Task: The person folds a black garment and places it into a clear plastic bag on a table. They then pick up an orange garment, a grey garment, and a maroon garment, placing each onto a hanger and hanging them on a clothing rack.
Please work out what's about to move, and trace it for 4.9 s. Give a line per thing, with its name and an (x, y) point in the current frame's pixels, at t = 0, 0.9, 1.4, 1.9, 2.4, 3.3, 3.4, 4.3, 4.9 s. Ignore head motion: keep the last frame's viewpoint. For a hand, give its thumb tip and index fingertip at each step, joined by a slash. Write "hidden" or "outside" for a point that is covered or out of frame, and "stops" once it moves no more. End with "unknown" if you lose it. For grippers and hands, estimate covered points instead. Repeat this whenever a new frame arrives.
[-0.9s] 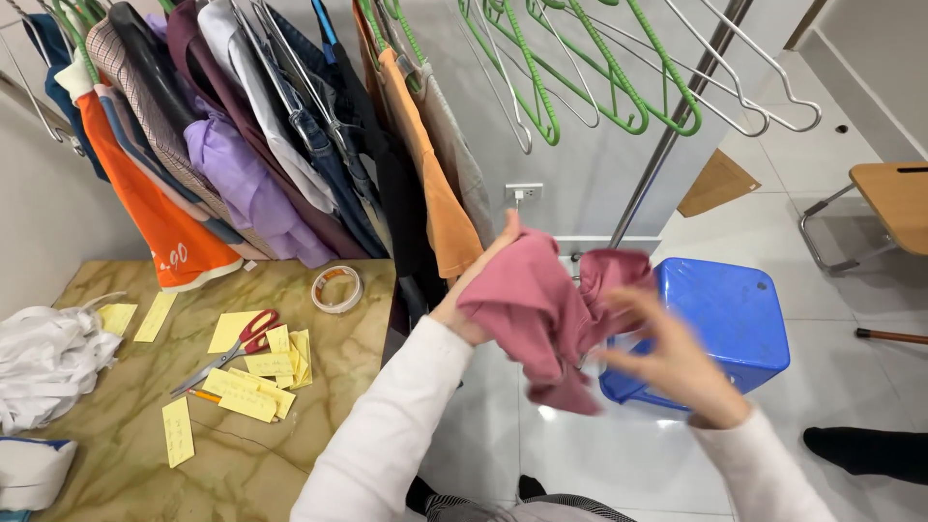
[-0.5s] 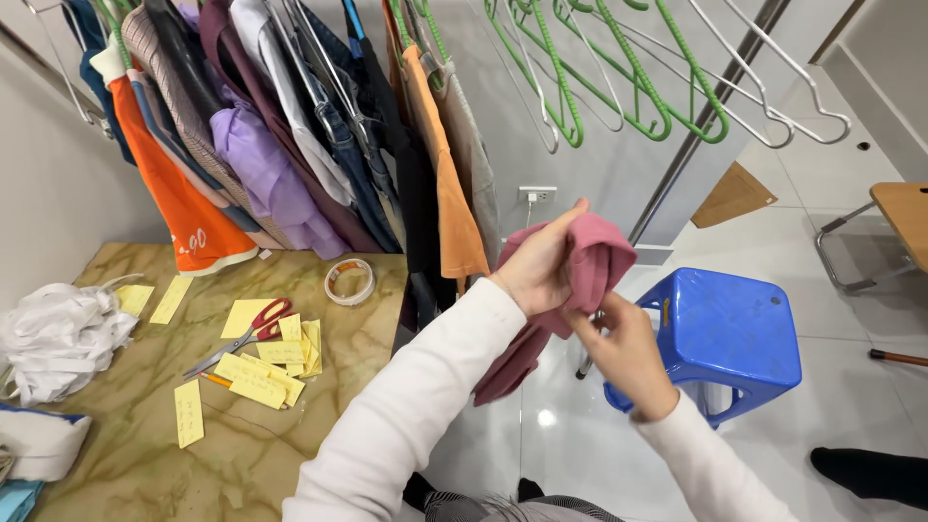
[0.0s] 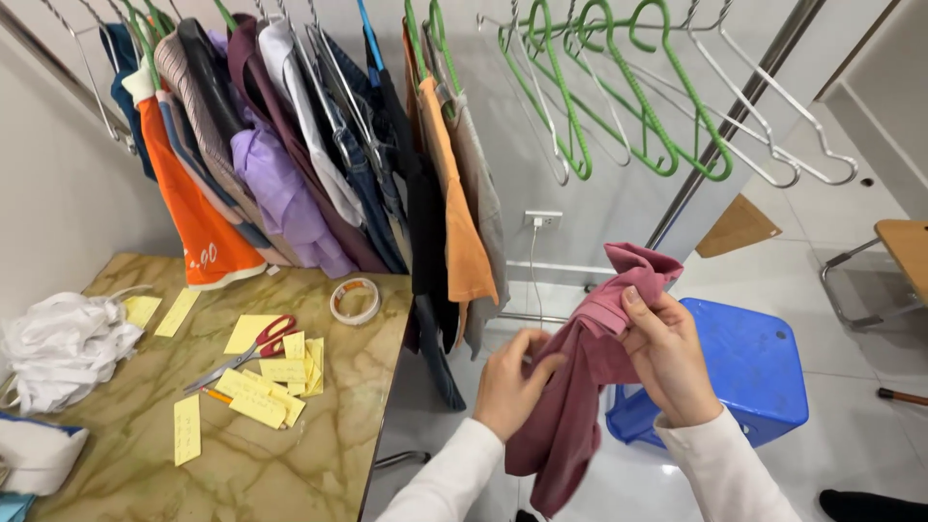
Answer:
maroon shirt: (583, 370) (548, 329) (462, 255) (505, 302) (500, 281) (578, 369) (568, 369) (714, 359) (585, 253)
silver wire hanger: (534, 101) (534, 101) (511, 35) (608, 264) (635, 352) (699, 365) (676, 332) (820, 290) (605, 195)
left hand: (562, 355)/(549, 341) (448, 235)/(468, 222) (431, 198)/(453, 199) (474, 247)/(506, 214) (541, 286)/(561, 273) (573, 288)/(535, 275) (530, 266)/(489, 265) (527, 265)/(519, 247) (563, 218)/(544, 218)
right hand: (629, 290)/(617, 293) (624, 214)/(629, 223) (538, 107)/(539, 102) (658, 323)/(644, 306) (692, 441)/(681, 401) (635, 444)/(637, 433) (698, 423)/(692, 414) (905, 322)/(905, 320) (634, 259)/(627, 258)

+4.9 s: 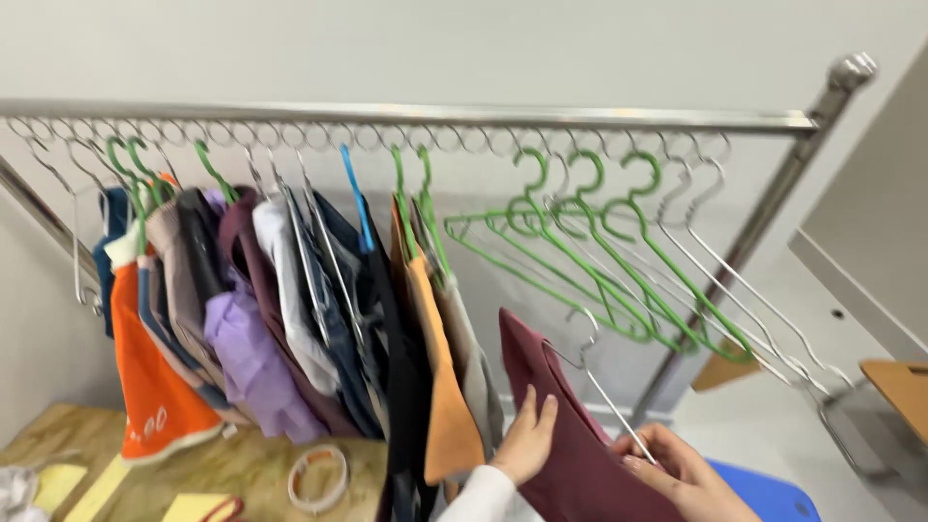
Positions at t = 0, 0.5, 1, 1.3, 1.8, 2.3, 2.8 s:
maroon shirt: (577, 449) (460, 257) (457, 248) (461, 267) (496, 340) (482, 371) (482, 371)
silver wire hanger: (594, 384) (475, 217) (473, 219) (471, 227) (462, 223) (462, 223) hidden
left hand: (551, 399)/(530, 388) (525, 300)/(499, 279) unknown
right hand: (632, 459)/(624, 455) (494, 278)/(491, 271) (489, 271)/(489, 270) (481, 281)/(482, 270) (551, 451)/(547, 441) (518, 504)/(508, 486) outside

